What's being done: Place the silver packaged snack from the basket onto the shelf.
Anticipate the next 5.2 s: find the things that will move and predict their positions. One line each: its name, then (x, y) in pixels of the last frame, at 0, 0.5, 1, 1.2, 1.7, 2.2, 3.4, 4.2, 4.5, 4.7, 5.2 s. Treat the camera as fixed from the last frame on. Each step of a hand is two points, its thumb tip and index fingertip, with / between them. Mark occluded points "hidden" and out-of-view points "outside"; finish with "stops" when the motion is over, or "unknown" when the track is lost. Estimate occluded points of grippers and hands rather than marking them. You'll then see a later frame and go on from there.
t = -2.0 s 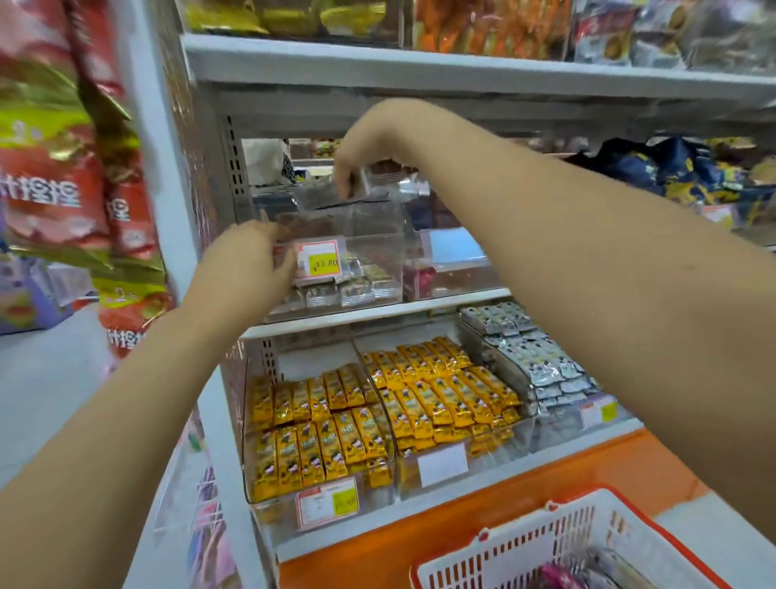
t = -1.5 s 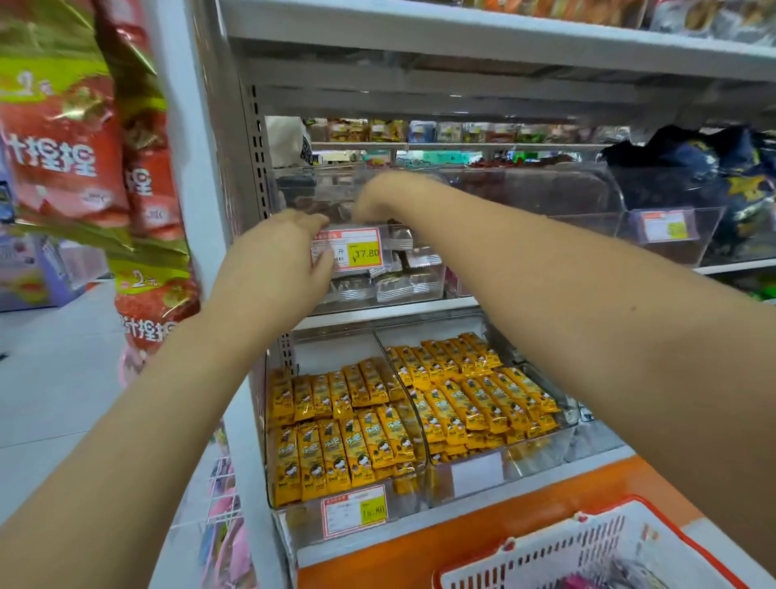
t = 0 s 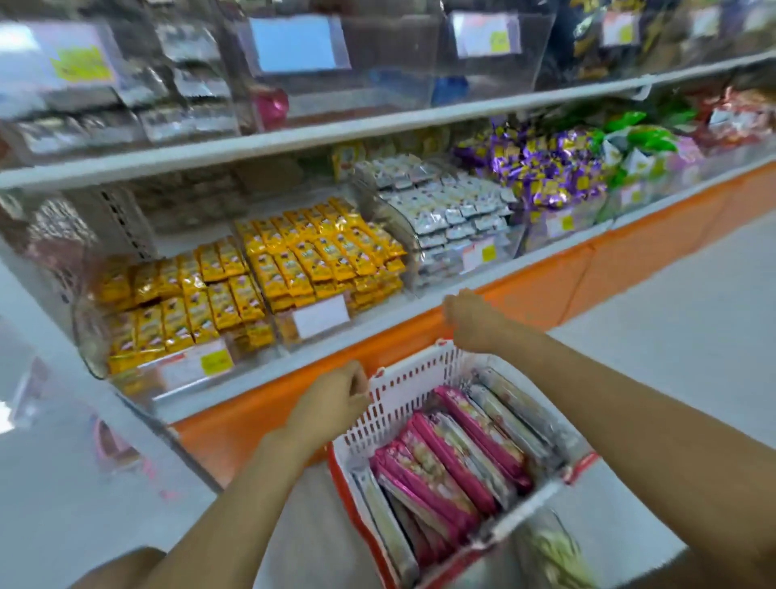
silver snack packs (pair): (519, 415) (519, 415) (519, 415) (505, 418) (495, 428) (483, 421) (451, 351) (378, 276) (362, 233) (347, 125) outside
left hand: (366, 395)/(362, 395) (367, 437)/(367, 437) (366, 417)/(357, 432) (366, 415)/(358, 431) (357, 436)/(354, 445) (413, 425)/(405, 446) (440, 338)/(454, 334) (416, 292)/(408, 291) (373, 233)/(386, 227) (294, 133)/(321, 149) (8, 70)/outside
right hand: (463, 326)/(456, 329) (520, 428)/(535, 403) (498, 428)/(528, 407) (498, 426)/(524, 427) (497, 454)/(513, 451) (476, 427)/(484, 435) (494, 374)/(481, 353) (395, 356)/(423, 250) (366, 309)/(363, 195) (341, 155)/(318, 95) outside

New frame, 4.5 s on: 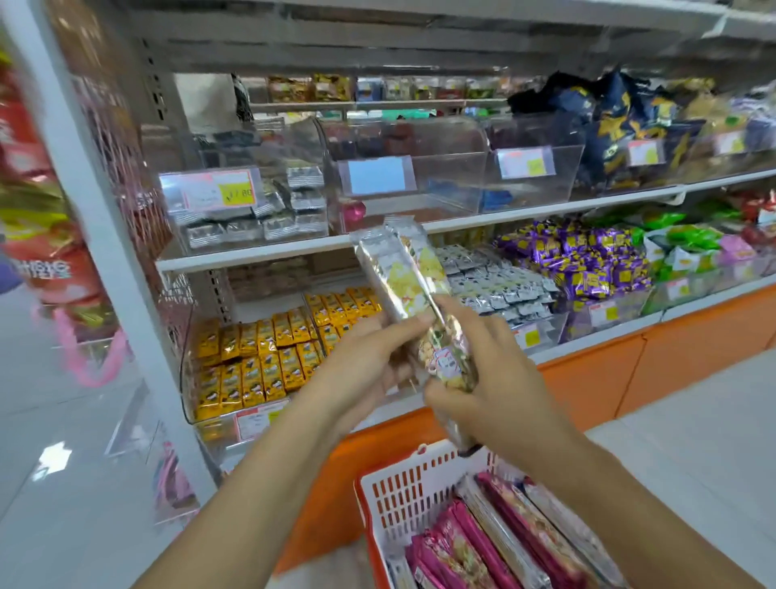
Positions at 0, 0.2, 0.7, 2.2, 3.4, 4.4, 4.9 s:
silver snack packs (pair): (420, 316) (417, 238) (284, 111) hidden hidden hidden hidden
silver snack packs (pair): hidden hidden hidden (551, 515) (498, 488) (561, 519) (492, 468)
left hand: (432, 320)/(442, 315) (383, 250)/(399, 259) (198, 200)/(190, 162) (382, 411)/(366, 412) (407, 495)/(400, 512) (406, 494)/(399, 513) (486, 463)/(485, 477)
right hand: (423, 381)/(426, 291) (417, 267)/(401, 225) (235, 97)/(258, 108) (432, 365)/(432, 368) (512, 502)/(517, 497) (557, 537)/(566, 532) (482, 491)/(473, 466)

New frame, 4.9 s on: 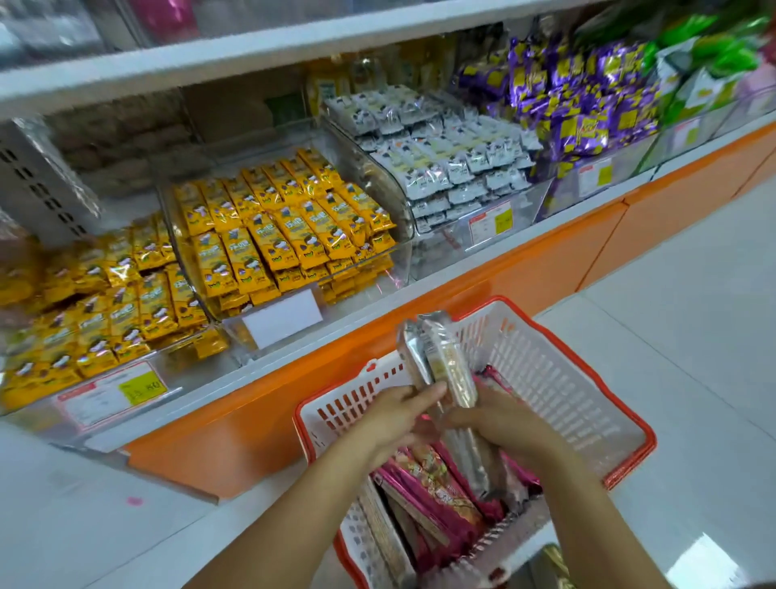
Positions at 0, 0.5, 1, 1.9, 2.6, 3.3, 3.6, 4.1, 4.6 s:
silver snack packs (pair): (451, 395) (467, 370) (439, 382) (211, 392) hidden outside outside hidden hidden
left hand: (444, 390)/(444, 399) (398, 348)/(417, 349) (391, 359)/(419, 356) (207, 332)/(256, 336) unknown
right hand: (439, 423)/(429, 392) (489, 364)/(491, 363) (455, 354)/(440, 352) (232, 322)/(268, 251) unknown

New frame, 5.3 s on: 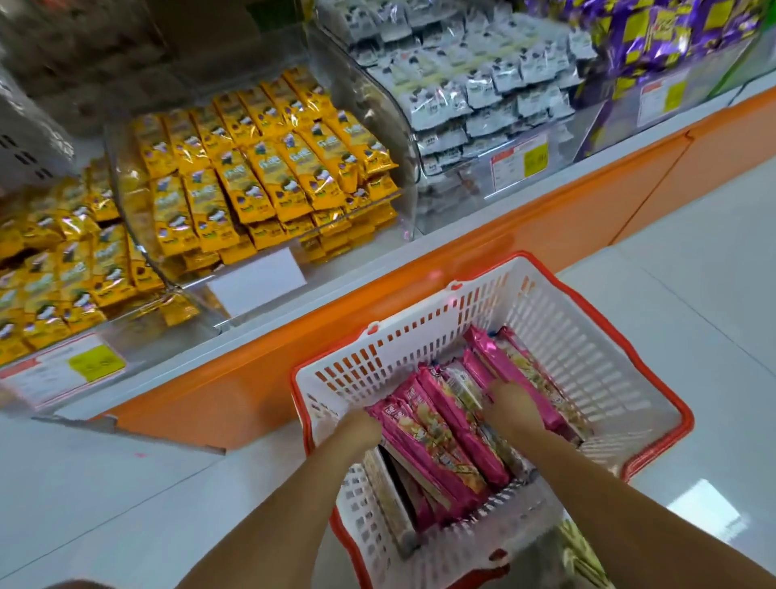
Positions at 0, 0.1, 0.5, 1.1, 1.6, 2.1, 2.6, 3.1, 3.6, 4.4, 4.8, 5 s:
silver snack pack with yellow print: (479, 407) (479, 407) (475, 397) (485, 389) (483, 387) (525, 372) (504, 365) (461, 329) (401, 256) hidden hidden hidden
silver snack pack with yellow print: (393, 500) (393, 500) (401, 485) (394, 478) (416, 432) (420, 390) (454, 392) (442, 387) (343, 349) hidden hidden hidden
left hand: (362, 423)/(366, 426) (370, 436)/(382, 440) (391, 452)/(379, 457) (392, 472)/(381, 468) (416, 417)/(419, 422) (410, 345)/(440, 339) (444, 359)/(453, 358) (444, 347)/(446, 341) (380, 294)/(382, 256) unknown
right hand: (492, 405)/(494, 410) (483, 411)/(486, 406) (489, 414)/(500, 409) (481, 379)/(480, 387) (481, 362)/(473, 369) (510, 369)/(492, 361) (492, 350)/(487, 329) (448, 348)/(448, 309) (366, 387)/(381, 156) unknown

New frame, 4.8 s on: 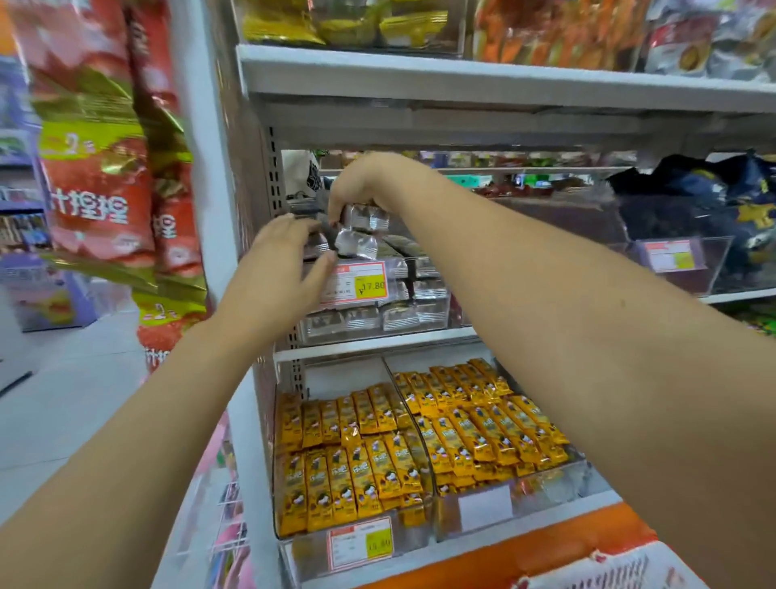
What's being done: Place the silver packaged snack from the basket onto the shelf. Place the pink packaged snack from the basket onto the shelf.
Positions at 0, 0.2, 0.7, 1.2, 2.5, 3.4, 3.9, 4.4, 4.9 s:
silver snack pack with yellow print: (366, 217) (372, 213) (389, 245) (384, 238) stops
pink snack packs (pair): outside outside outside outside outside outside outside (689, 555) (709, 436)
left hand: (334, 251)/(323, 224) (349, 242)/(331, 214) (346, 234)/(351, 230) (430, 322)/(412, 371) outside outside (696, 588)/(642, 585) (685, 531)/(674, 538) (715, 448)/(677, 430)
right hand: (327, 224)/(342, 228) (340, 203)/(350, 203) (376, 216)/(381, 229) (457, 202)/(474, 255) outside outside (579, 494)/(624, 497) outside/(691, 524) (726, 556)/(701, 417)

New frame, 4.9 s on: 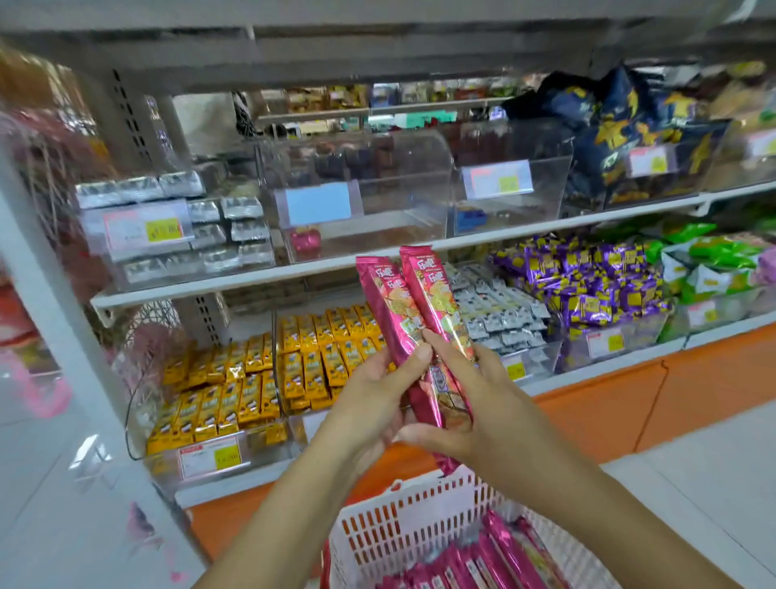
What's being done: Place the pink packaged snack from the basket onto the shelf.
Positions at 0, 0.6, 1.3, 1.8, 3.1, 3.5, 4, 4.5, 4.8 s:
pink snack packs (pair): (421, 340) (383, 128) (340, 220) (329, 234) hidden hidden hidden (342, 233) (342, 233)
pink snack packs (pair): (522, 581) (522, 581) (522, 581) (522, 581) (522, 581) (506, 587) outside (460, 504) (478, 506)
left hand: (433, 350)/(436, 340) (297, 200)/(300, 178) (288, 203)/(303, 181) (288, 209)/(300, 173) (368, 563)/outside (372, 577)/outside (407, 571)/outside (448, 491)/(448, 508) (474, 502)/(477, 500)
right hand: (397, 432)/(417, 324) (381, 136)/(383, 148) (327, 211)/(343, 215) (312, 193)/(324, 208) outside/(542, 555) outside/(529, 572) outside/(496, 584) (469, 516)/(458, 496) (479, 502)/(485, 460)

